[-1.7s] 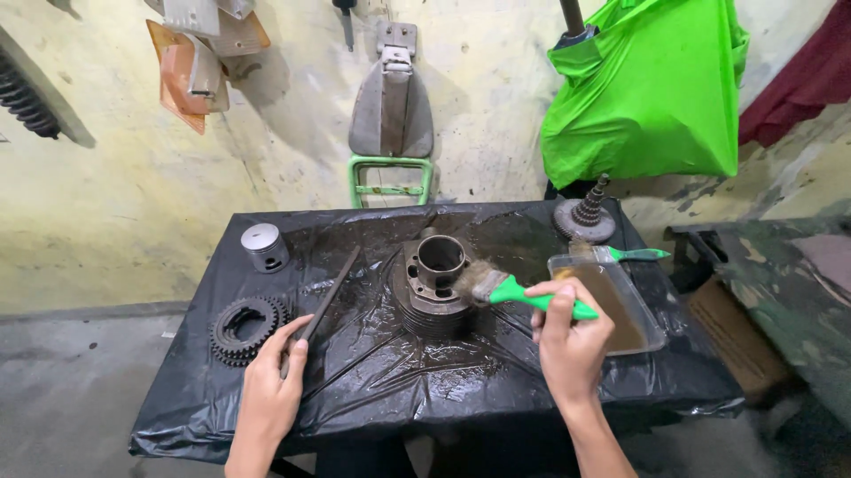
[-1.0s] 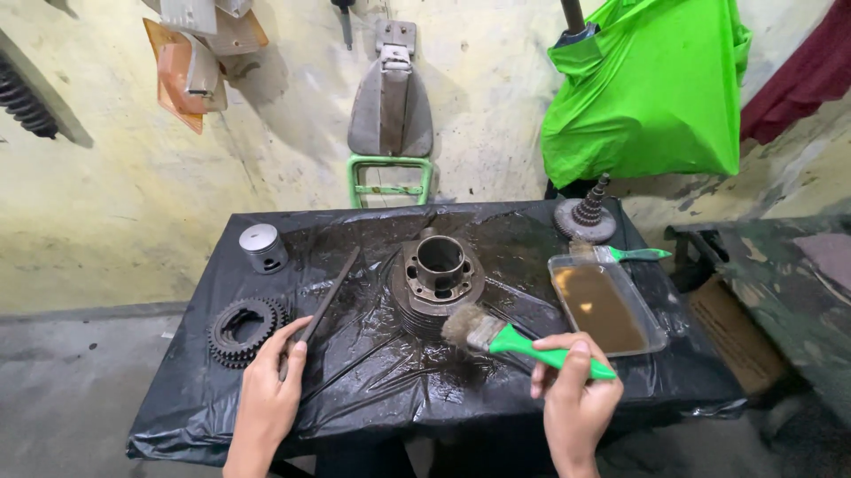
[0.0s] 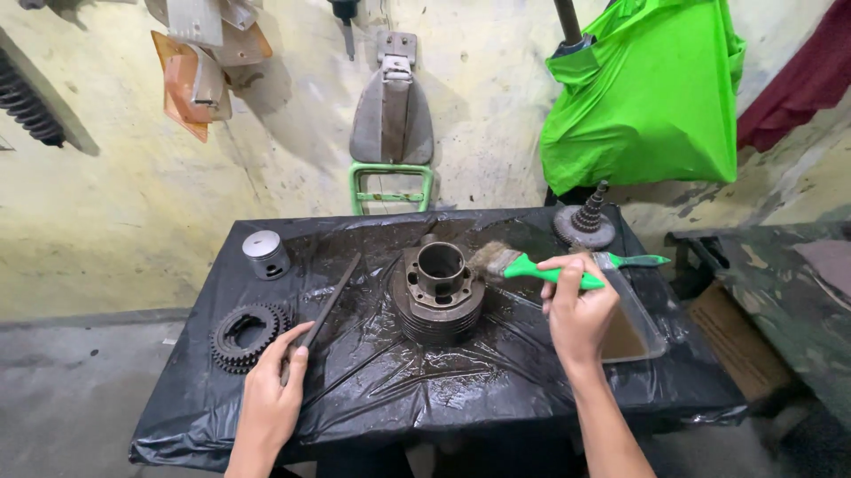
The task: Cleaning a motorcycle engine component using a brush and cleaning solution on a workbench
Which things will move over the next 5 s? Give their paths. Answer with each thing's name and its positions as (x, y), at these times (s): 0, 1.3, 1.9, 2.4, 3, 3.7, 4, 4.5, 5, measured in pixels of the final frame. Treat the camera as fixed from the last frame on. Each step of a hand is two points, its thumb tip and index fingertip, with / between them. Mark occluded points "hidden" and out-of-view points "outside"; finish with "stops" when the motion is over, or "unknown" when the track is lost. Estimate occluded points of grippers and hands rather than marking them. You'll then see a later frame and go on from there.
green-handled paintbrush: (532, 268) (548, 303) (506, 361) (508, 358) (409, 354) (367, 325) (349, 304) (333, 284) (357, 262)
right hand: (574, 260)/(543, 269) (593, 290)/(560, 301) (509, 373)/(506, 358) (524, 369)/(511, 361) (396, 369)/(400, 361) (363, 346)/(378, 341) (371, 308)/(361, 321) (335, 303)/(342, 299) (347, 268)/(353, 273)

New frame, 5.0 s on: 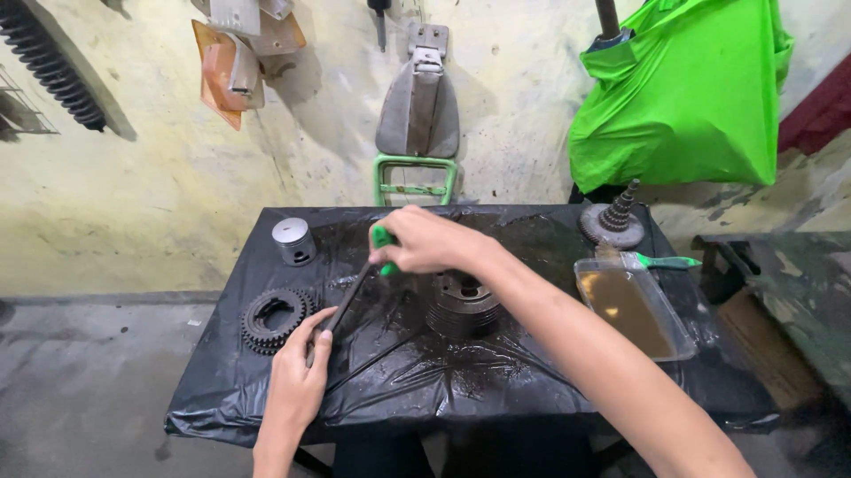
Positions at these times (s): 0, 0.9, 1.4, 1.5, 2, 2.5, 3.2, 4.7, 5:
green-handled paintbrush: (384, 252) (464, 195) (555, 256) (544, 247) (570, 345) (565, 337) (562, 329) (558, 325) (555, 319)
right hand: (375, 258)/(380, 263) (467, 174)/(471, 174) (569, 227)/(570, 235) (561, 229)/(563, 232) (581, 352)/(582, 349) (585, 364)/(568, 321) (578, 345)/(560, 322) (586, 341)/(559, 319) (588, 329)/(559, 307)

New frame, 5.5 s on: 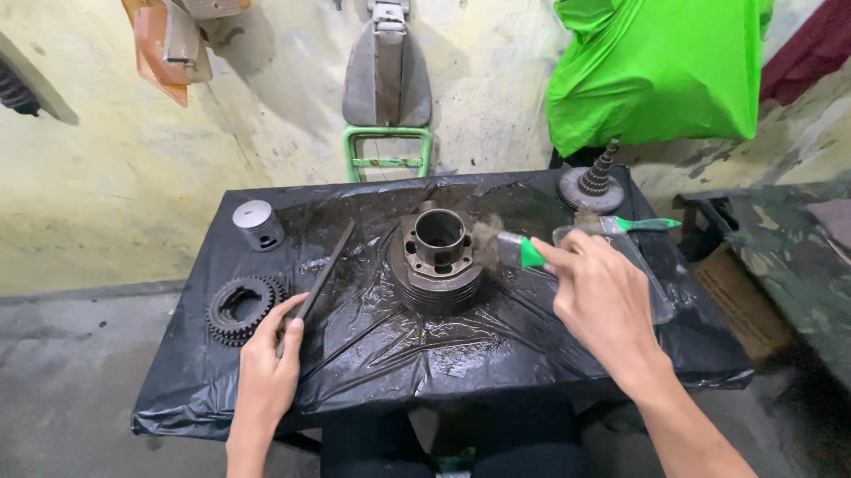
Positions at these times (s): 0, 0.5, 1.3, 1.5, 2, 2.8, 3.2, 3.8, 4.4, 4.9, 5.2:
green-handled paintbrush: (531, 252) (534, 258) (527, 298) (544, 261) (510, 304) (532, 268) (524, 272) (535, 271) (481, 326) (521, 253) (499, 230)
right hand: (563, 269)/(532, 245) (566, 270)/(533, 252) (577, 321)/(524, 295) (579, 288)/(537, 262) (554, 336)/(506, 304) (578, 303)/(531, 268) (567, 311)/(526, 272) (569, 287)/(542, 264) (511, 348)/(484, 318) (549, 268)/(529, 249) (521, 245)/(509, 232)

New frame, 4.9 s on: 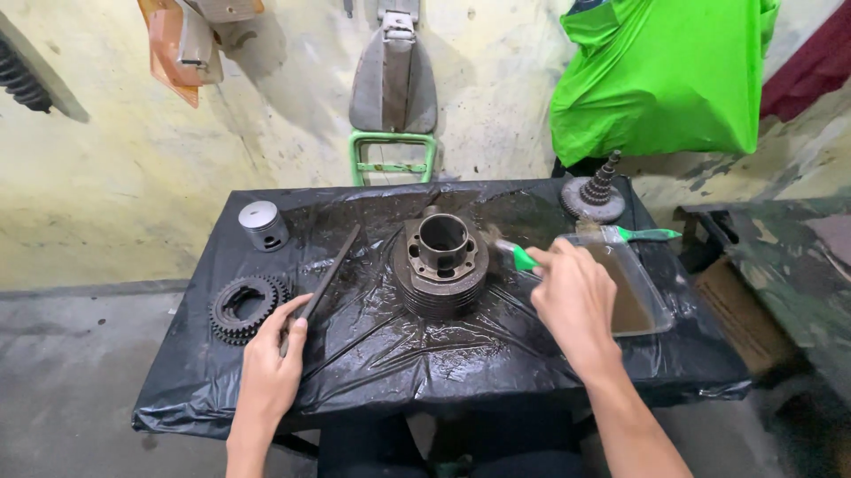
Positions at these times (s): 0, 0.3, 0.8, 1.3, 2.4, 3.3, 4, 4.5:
green-handled paintbrush: (523, 258) (501, 234) (517, 317) (529, 295) (530, 311) (522, 317) (512, 249) (521, 274)
right hand: (550, 272)/(530, 253) (522, 249)/(510, 236) (552, 341)/(525, 318) (564, 315)/(536, 290) (563, 331)/(537, 305) (550, 338)/(527, 319) (541, 271)/(530, 261) (545, 290)/(528, 286)

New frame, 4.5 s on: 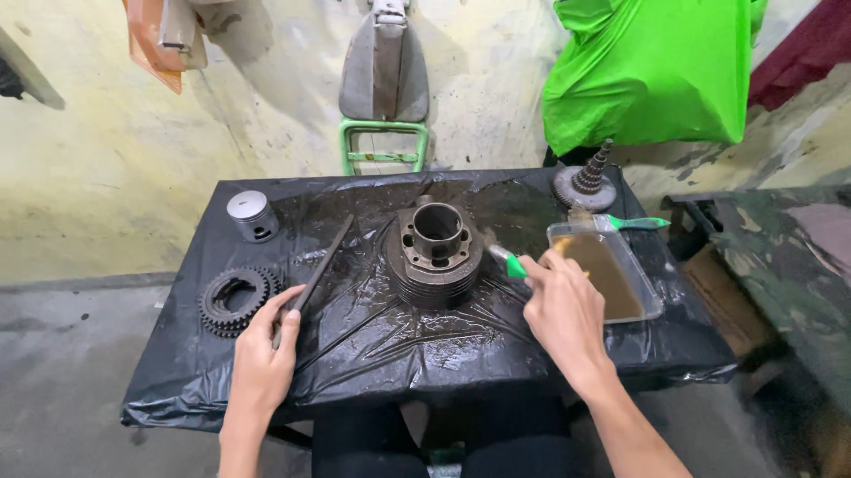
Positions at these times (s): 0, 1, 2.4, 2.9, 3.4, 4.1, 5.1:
green-handled paintbrush: (515, 266) (517, 254) (508, 237) (516, 254) (518, 266) (498, 228) (525, 286)
right hand: (538, 282)/(522, 278) (551, 276)/(524, 261) (537, 256)/(513, 235) (548, 278)/(520, 258) (544, 284)/(519, 271) (528, 250)/(508, 248) (555, 295)/(531, 280)

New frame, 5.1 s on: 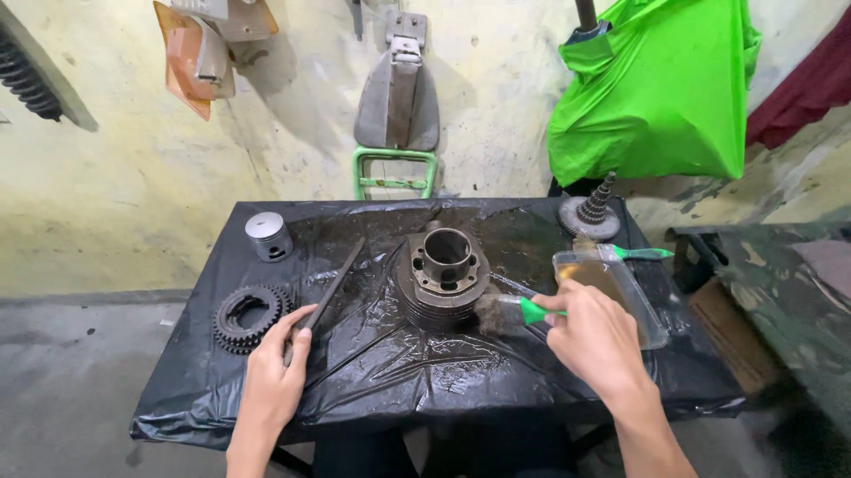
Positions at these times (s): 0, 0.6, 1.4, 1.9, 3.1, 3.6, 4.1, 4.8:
green-handled paintbrush: (532, 311) (489, 239) (529, 317) (516, 260) (518, 330) (431, 334) (386, 285) (338, 296)
right hand: (561, 320)/(537, 305) (513, 257)/(501, 250) (557, 332)/(533, 311) (534, 275)/(524, 258) (543, 346)/(526, 325) (464, 340)/(417, 304) (377, 271)/(378, 276) (348, 313)/(347, 306)

